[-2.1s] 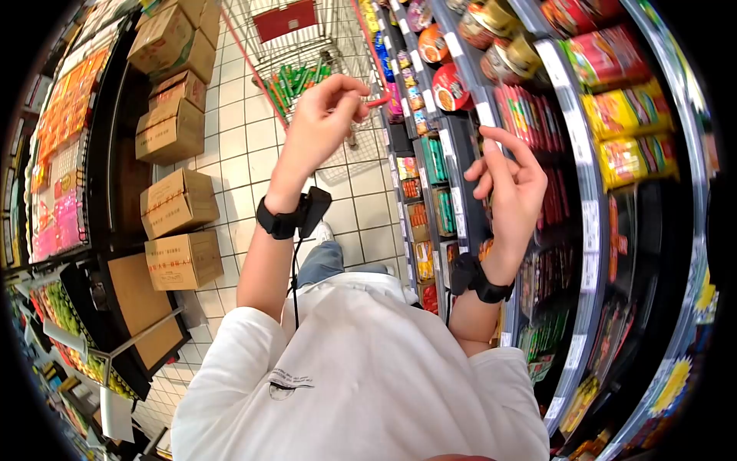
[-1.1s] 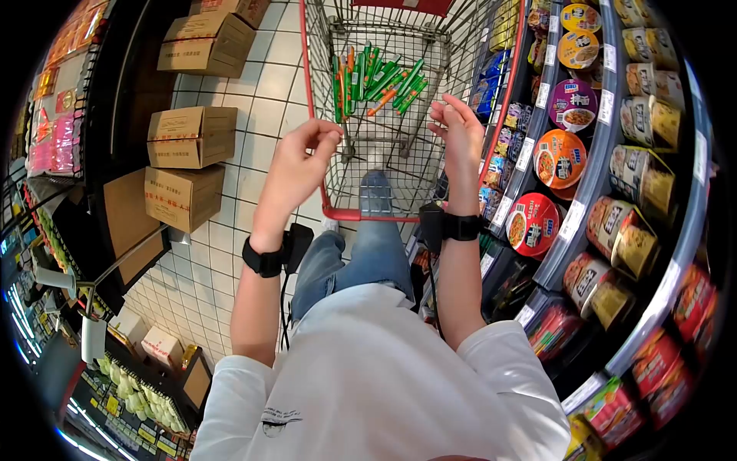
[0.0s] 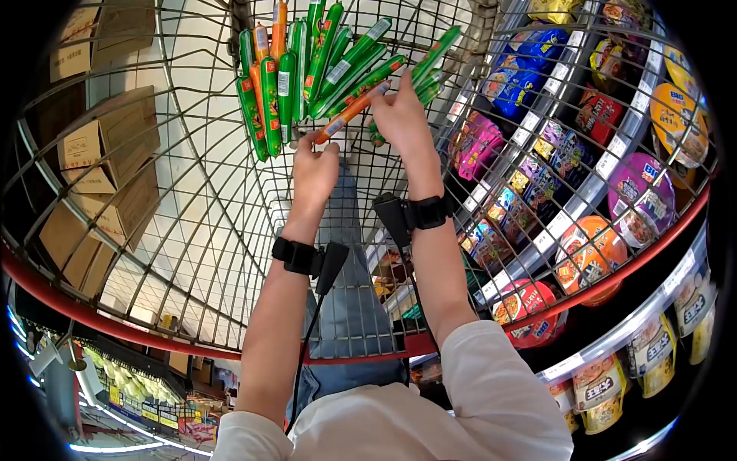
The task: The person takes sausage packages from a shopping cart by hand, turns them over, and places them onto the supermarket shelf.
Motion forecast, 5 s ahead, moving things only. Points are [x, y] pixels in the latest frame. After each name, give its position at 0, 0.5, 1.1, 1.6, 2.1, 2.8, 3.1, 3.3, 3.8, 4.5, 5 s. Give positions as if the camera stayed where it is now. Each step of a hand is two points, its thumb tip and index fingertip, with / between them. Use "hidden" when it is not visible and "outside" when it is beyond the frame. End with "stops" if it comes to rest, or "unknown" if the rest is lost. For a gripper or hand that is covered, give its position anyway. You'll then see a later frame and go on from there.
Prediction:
orange sausage stick: [351, 112] [356, 110] [379, 133] [407, 445] outside outside outside outside outside outside outside
left hand: [331, 141]/[317, 130] [328, 138]/[320, 132] [354, 212]/[353, 181] outside unknown
right hand: [372, 88]/[401, 70] [377, 96]/[395, 78] [414, 159]/[450, 112] outside unknown

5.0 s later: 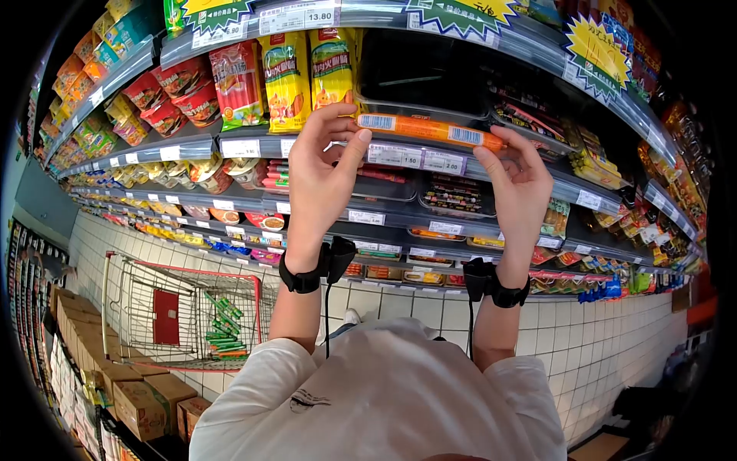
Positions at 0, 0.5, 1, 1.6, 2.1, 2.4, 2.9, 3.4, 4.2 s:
orange sausage stick: [428, 130] [410, 86] [414, 88] [414, 88] hidden hidden hidden hidden hidden
left hand: [368, 131]/[357, 107] [361, 83]/[357, 76] [368, 81]/[364, 84] [341, 110]/[339, 109] [218, 228]/[222, 221] [206, 290]/[208, 284] [217, 343]/[222, 341] [222, 342]/[225, 345] [240, 350]/[248, 353]
right hand: [479, 148]/[493, 126] [453, 95]/[461, 85] [461, 94]/[464, 90] [423, 118]/[420, 111] [261, 215]/[259, 210] [212, 282]/[215, 279] [204, 336]/[207, 330] [205, 342]/[208, 339] [218, 355]/[215, 354]

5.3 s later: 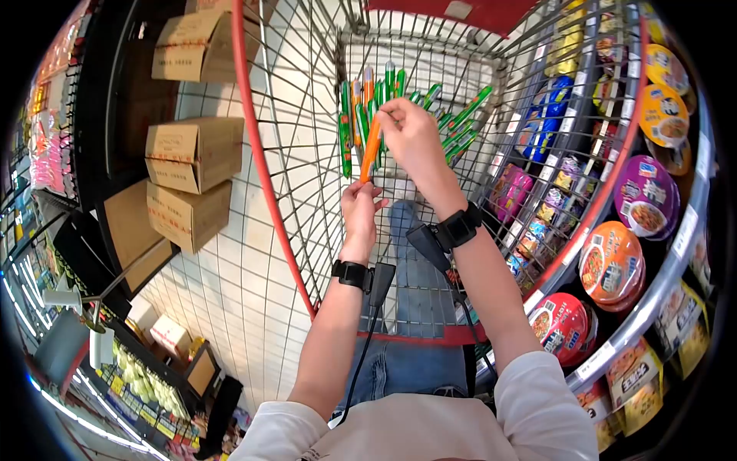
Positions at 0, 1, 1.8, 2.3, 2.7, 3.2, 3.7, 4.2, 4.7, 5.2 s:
orange sausage stick: [371, 149] outside hidden outside outside outside outside outside outside outside
left hand: [368, 180]/[366, 176] [322, 454]/[346, 443] unknown

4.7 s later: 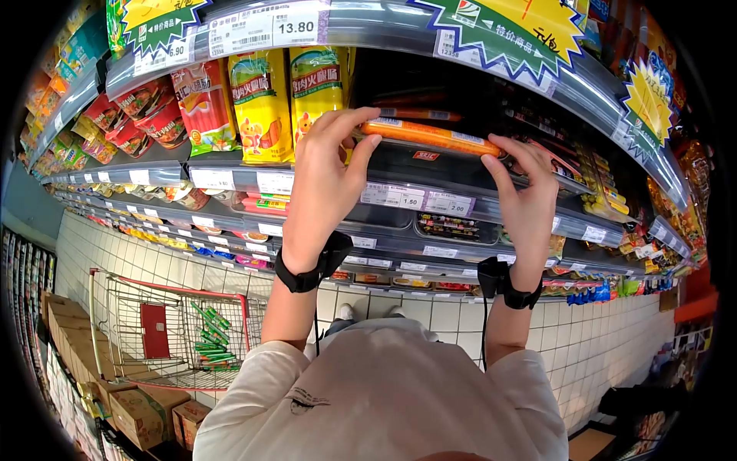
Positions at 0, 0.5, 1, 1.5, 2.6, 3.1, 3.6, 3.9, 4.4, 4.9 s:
orange sausage stick: [432, 137] [426, 139] [425, 121] [425, 121] hidden hidden hidden hidden hidden hidden
left hand: [375, 136]/[374, 110] [380, 127]/[382, 112] [378, 130]/[378, 113] [380, 140]/[383, 127] [175, 374]/[178, 370] [211, 396]/[214, 395] [202, 362]/[204, 364] [215, 359]/[218, 364] [219, 359]/[227, 366] [220, 362]/[228, 365]
right hand: [490, 157]/[496, 136] [493, 152]/[495, 139] [496, 153]/[500, 137] [494, 162]/[498, 154] [216, 323]/[217, 317] [202, 352]/[199, 343] [192, 355]/[192, 350] [194, 361]/[197, 358] [202, 369]/[201, 366] [203, 366]/[202, 365]

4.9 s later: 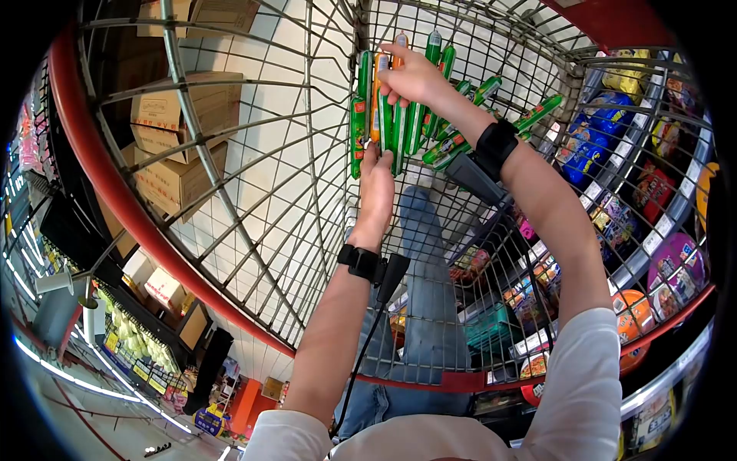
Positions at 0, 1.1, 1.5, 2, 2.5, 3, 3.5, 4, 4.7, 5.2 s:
orange sausage stick: [377, 100] [426, 197] outside hidden hidden outside outside outside outside outside
left hand: [387, 149]/[372, 139] [375, 245]/[383, 225] outside/[311, 455] unknown
right hand: [380, 70]/[382, 43] [524, 197]/[523, 144] outside unknown

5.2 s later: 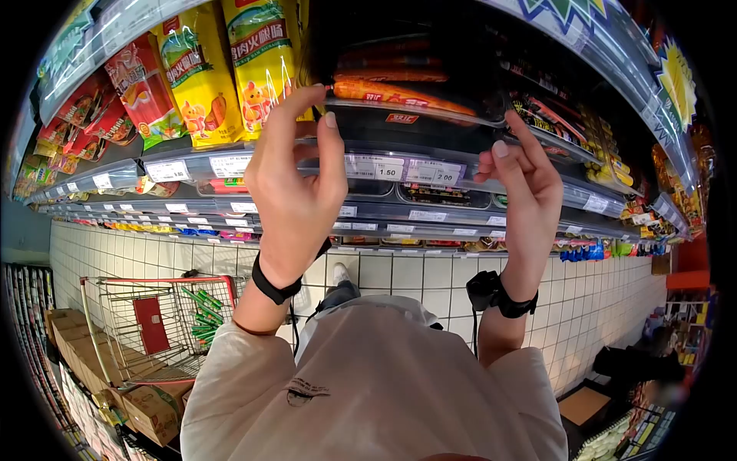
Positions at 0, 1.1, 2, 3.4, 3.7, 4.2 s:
left hand: [330, 118]/[320, 92] [447, 281]/[457, 279] [221, 393]/[228, 395] [175, 355]/[178, 352] [208, 341]/[215, 343] [217, 345]/[218, 343]
right hand: [498, 145]/[508, 115] [499, 282]/[493, 274] [270, 400]/[264, 402] [165, 361]/[167, 359] [182, 352]/[185, 348] [191, 350]/[195, 348]

